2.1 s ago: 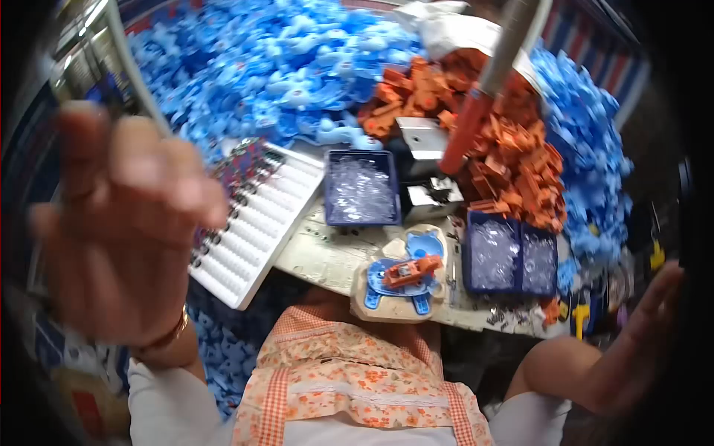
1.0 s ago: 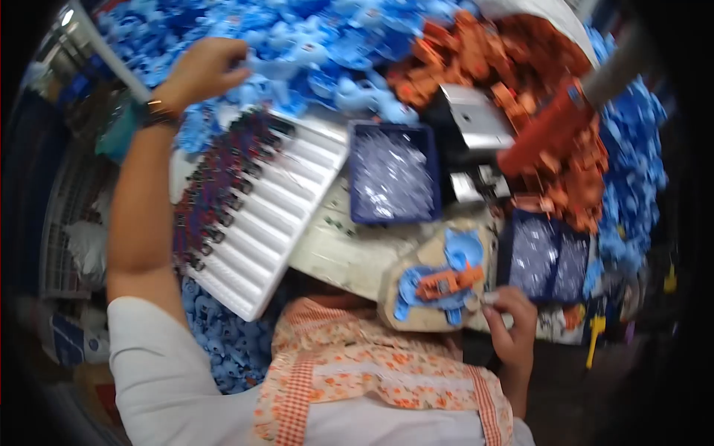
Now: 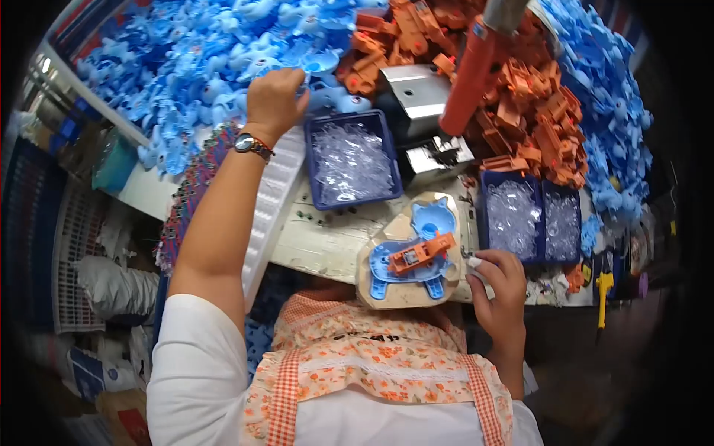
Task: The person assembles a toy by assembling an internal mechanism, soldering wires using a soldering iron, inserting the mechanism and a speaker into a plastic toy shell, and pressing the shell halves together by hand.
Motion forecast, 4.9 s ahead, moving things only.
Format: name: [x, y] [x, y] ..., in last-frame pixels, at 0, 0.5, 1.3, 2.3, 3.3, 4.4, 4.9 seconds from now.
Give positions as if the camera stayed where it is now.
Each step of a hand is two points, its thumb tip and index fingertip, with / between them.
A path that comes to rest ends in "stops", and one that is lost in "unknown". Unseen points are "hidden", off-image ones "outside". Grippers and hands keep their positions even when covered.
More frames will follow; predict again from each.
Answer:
blue toy shell half: [296, 69] [303, 97] stops
wire harness with small speaker: hidden hidden hidden [206, 142] [324, 274] [330, 283] [338, 278]
left hand: [308, 89]/[299, 84] [257, 111]/[248, 99] [259, 140]/[255, 135] [191, 130]/[198, 124] [310, 261]/[321, 251] [315, 269]/[323, 260] [315, 268]/[328, 261]
right hand: [474, 279]/[478, 267] [464, 269]/[468, 252] [477, 287]/[482, 276] [483, 290]/[489, 284] [362, 293]/[354, 274] [362, 306]/[357, 292] [373, 294]/[369, 279]

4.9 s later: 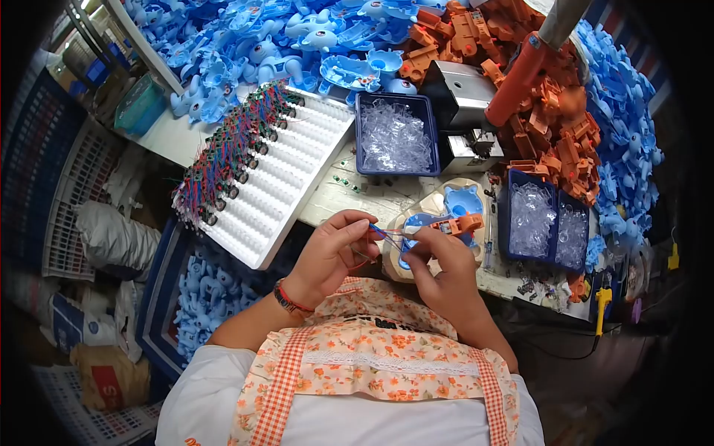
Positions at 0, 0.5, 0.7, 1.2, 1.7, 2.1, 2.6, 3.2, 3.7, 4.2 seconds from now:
wire harness with small speaker: [379, 235] [380, 244] [379, 248] [383, 254] [353, 222] [350, 226] [336, 225] [329, 223] [329, 219] [327, 214]
orange toy mechanism: [455, 225] [455, 225] [455, 225] [455, 225] [444, 229] [438, 224] [438, 227] [455, 225] [444, 232] [446, 225]
left hand: [358, 221]/[371, 218] [367, 230]/[374, 224] [373, 245]/[377, 234] [379, 251]/[377, 243] [342, 212]/[334, 205] [345, 214]/[335, 209] [335, 212]/[325, 206] [326, 206]/[321, 201] [323, 202]/[318, 199] [317, 195]/[311, 191]
right hand: [410, 256]/[411, 238] [398, 258]/[401, 248] [402, 249]/[405, 242] [447, 240]/[459, 208] [477, 237]/[478, 211] [463, 239]/[470, 218] [461, 223]/[475, 198] [471, 231]/[495, 205] stops

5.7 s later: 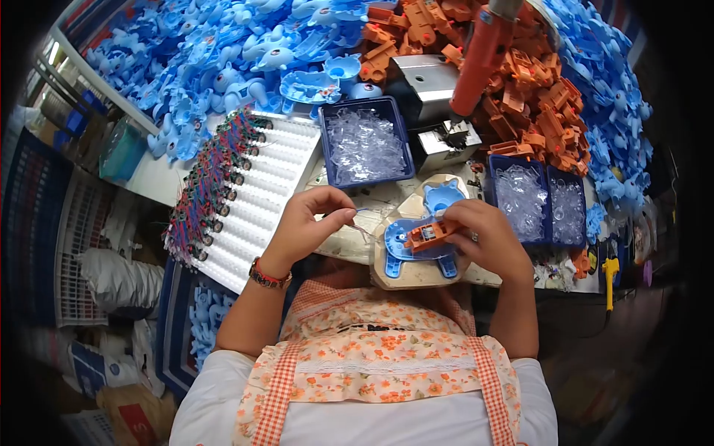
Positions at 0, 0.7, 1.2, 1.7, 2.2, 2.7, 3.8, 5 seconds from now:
wire harness with small speaker: [356, 221] [349, 230] [382, 226] [400, 244] [401, 245] stops
yellow soldering iron: [610, 272] [610, 272] [610, 272] [613, 299] [463, 316] [447, 314] [430, 311] [432, 310]
left hand: [351, 215]/[351, 211] [349, 212]/[349, 208] [389, 228]/[385, 222] [399, 250]/[397, 247] stops
right hand: [450, 243]/[448, 222] [548, 256]/[554, 246] [613, 265]/[619, 270] [619, 301]/[620, 300] [447, 329]/[483, 316] [437, 323]/[461, 314] [427, 315]/[442, 310] [427, 316]/[442, 309]

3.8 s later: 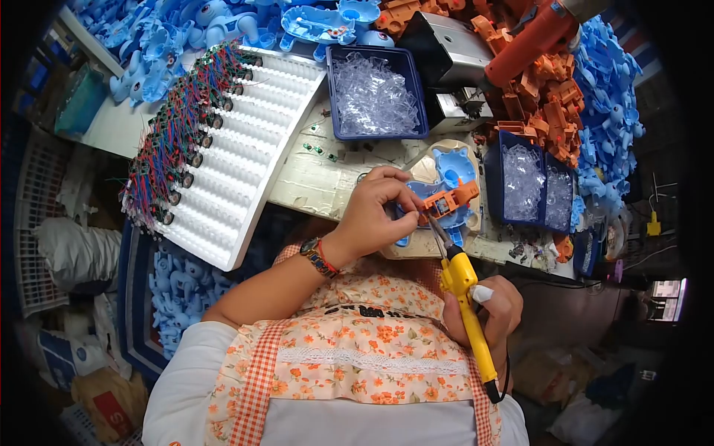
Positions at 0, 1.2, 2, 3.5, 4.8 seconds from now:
yellow soldering iron: [463, 288] [469, 286] [494, 287] [531, 239] [531, 230]
left hand: [412, 215]/[405, 215] [414, 217]/[407, 215] [413, 217]/[407, 215] [418, 202]/[413, 199] [417, 204]/[413, 200]
right hand: [451, 291]/[479, 287] [452, 292]/[481, 287] [465, 305]/[497, 290] [518, 246]/[542, 226] [513, 240]/[535, 218]

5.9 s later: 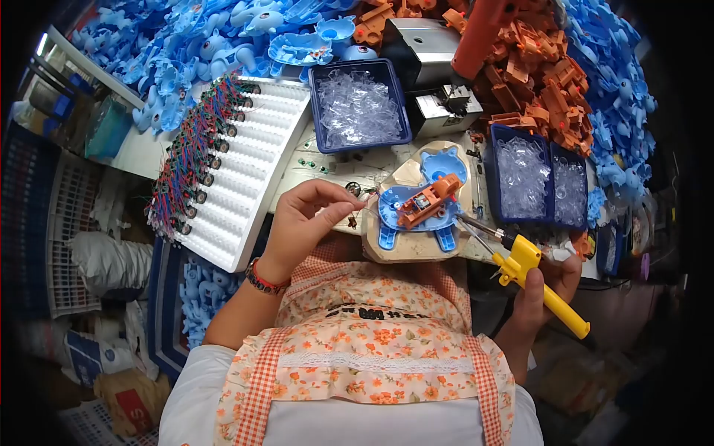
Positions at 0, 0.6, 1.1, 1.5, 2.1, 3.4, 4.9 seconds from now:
wire harness with small speaker: [359, 198] [405, 210] [405, 210] [406, 211] hidden [350, 190] [350, 190]
yellow soldering iron: [527, 268] [504, 258] [494, 254] [496, 254] [540, 254] [502, 277] [491, 279]
left hand: [348, 207]/[347, 202] [403, 214]/[401, 212] [406, 214]/[403, 214] [407, 215]/[403, 215] [426, 216]/[438, 186] [423, 229]/[424, 223] [423, 227]/[423, 222]
right hand: [533, 278]/[556, 253] [492, 268]/[522, 250] [481, 268]/[513, 248] [483, 269]/[516, 248] [527, 268]/[551, 250] [487, 288]/[516, 275] [467, 290]/[506, 284]

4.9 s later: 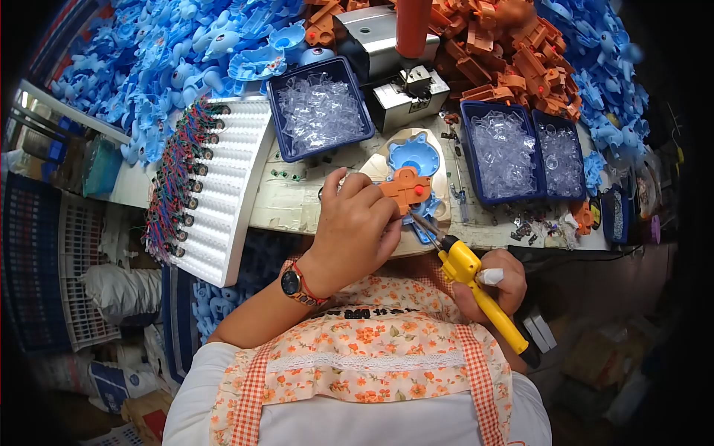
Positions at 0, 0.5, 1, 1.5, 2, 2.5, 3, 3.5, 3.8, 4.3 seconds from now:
wire harness with small speaker: [324, 193] [324, 193] [324, 193] [324, 193] [324, 193] [338, 188] [331, 194] [349, 204] [324, 185] [323, 174]
orange toy mechanism: [402, 192] [402, 192] [402, 192] [396, 196] [393, 195] [393, 195] [392, 199] [390, 201] [396, 233] [393, 238]
yellow soldering iron: [466, 271] [468, 271] [468, 271] [581, 255] [640, 236] [617, 230] stops
right hand: [445, 284]/[486, 275] [448, 283]/[488, 272] [449, 283]/[488, 272] [575, 270]/[594, 260] [631, 219]/[639, 229] [611, 239]/[606, 234] [411, 201]/[403, 165] [407, 203]/[402, 165] [414, 256]/[405, 217] [411, 251]/[409, 218]

